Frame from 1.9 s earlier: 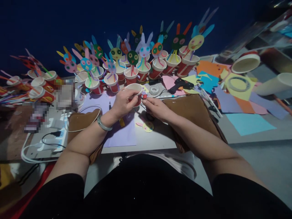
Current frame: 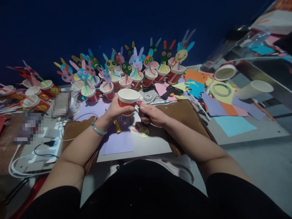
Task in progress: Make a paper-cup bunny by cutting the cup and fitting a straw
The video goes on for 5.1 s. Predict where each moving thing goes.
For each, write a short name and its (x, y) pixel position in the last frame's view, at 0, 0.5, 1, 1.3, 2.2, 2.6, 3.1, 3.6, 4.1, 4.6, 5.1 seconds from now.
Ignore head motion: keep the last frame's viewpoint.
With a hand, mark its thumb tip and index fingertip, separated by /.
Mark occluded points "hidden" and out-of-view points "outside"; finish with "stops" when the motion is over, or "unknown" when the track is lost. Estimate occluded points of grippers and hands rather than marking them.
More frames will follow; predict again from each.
red and white paper cup: (128, 101) (127, 99) (128, 100) (128, 99) (128, 99) (125, 98) (135, 105) (135, 105) (137, 101) (138, 100) (135, 100)
dark purple pen: (139, 105) (140, 103) (140, 103) (141, 102) (140, 104) (141, 100) (154, 94) (152, 95) (153, 98) (152, 101) (160, 95)
left hand: (134, 109)/(130, 86) (136, 108)/(130, 89) (136, 108)/(129, 89) (135, 107)/(129, 90) (135, 109)/(127, 89) (129, 99)/(125, 90) (131, 102)/(135, 96) (132, 97)/(136, 96) (140, 111)/(135, 95) (139, 110)/(136, 95) (133, 101)/(133, 94)
right hand: (138, 105)/(144, 113) (138, 106)/(144, 110) (137, 106)/(144, 111) (139, 105)/(145, 106) (137, 103)/(146, 112) (141, 102)/(148, 110) (144, 98)/(145, 92) (142, 99)/(148, 99) (142, 99)/(148, 101) (141, 103)/(145, 105) (148, 99)/(149, 102)

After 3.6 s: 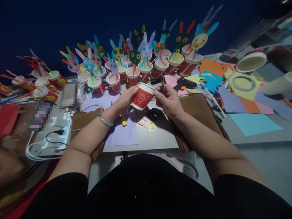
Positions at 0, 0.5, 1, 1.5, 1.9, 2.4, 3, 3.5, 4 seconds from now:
red and white paper cup: (143, 97) (145, 92) (146, 92) (143, 91) (146, 95) (139, 88) stops
dark purple pen: (163, 86) (164, 90) (163, 93) (173, 86) (164, 93) (150, 102) (149, 96) stops
left hand: (140, 88)/(144, 88) (148, 104)/(143, 87) (146, 103)/(144, 86) (141, 93)/(141, 85) (144, 101)/(143, 87) (141, 98)/(135, 81) stops
right hand: (151, 90)/(158, 91) (152, 90)/(158, 93) (150, 94)/(153, 97) (159, 90)/(158, 94) (154, 94)/(157, 95) (143, 105)/(147, 105) (147, 99)/(150, 103) stops

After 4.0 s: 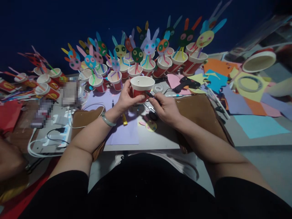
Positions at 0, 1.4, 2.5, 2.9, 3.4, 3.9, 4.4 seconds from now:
left hand: (144, 99)/(138, 81) (145, 97)/(137, 87) (143, 94)/(139, 93) (142, 93)/(136, 94) (142, 94)/(136, 95) (143, 94)/(138, 96) (142, 95)/(138, 97)
right hand: (148, 99)/(153, 104) (147, 99)/(153, 103) (147, 99)/(148, 101) (147, 100)/(149, 102) (147, 100)/(148, 101) (146, 99)/(150, 105) (146, 99)/(151, 104)

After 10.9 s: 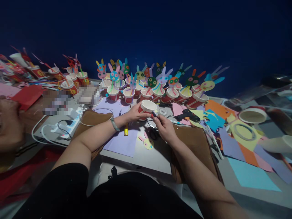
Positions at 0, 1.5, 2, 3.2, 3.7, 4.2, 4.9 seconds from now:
dark purple pen: (154, 115) (152, 117) (154, 115) (157, 113) (163, 116) (160, 117) (165, 116)
right hand: (152, 117)/(155, 123) (152, 115)/(154, 123) (152, 117)/(155, 123) (152, 116)/(156, 121) (152, 116)/(160, 120) (148, 120)/(156, 118) (149, 120)/(159, 116)

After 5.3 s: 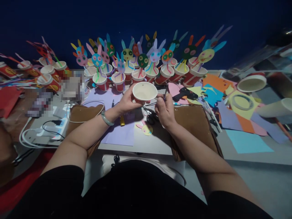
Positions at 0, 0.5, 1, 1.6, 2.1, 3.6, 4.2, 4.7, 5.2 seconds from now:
red and white paper cup: (145, 94) (149, 106) (148, 108) (147, 107) (147, 106) (148, 109) (141, 93) stops
dark purple pen: (165, 98) (162, 109) (162, 114) (164, 113) (166, 111) (166, 114) (173, 102) (149, 102) (148, 101)
left hand: (147, 105)/(143, 85) (149, 117)/(152, 92) (150, 116)/(152, 96) (149, 116)/(150, 94) (149, 115)/(149, 94) (148, 118)/(151, 98) (149, 102)/(143, 89) (147, 104)/(139, 87) (147, 104)/(138, 82)
right hand: (156, 98)/(154, 95) (141, 116)/(154, 103) (140, 122)/(156, 111) (143, 119)/(157, 113) (141, 120)/(159, 111) (144, 120)/(160, 112) (159, 107)/(159, 103) (148, 106)/(147, 109) (147, 104)/(151, 112)

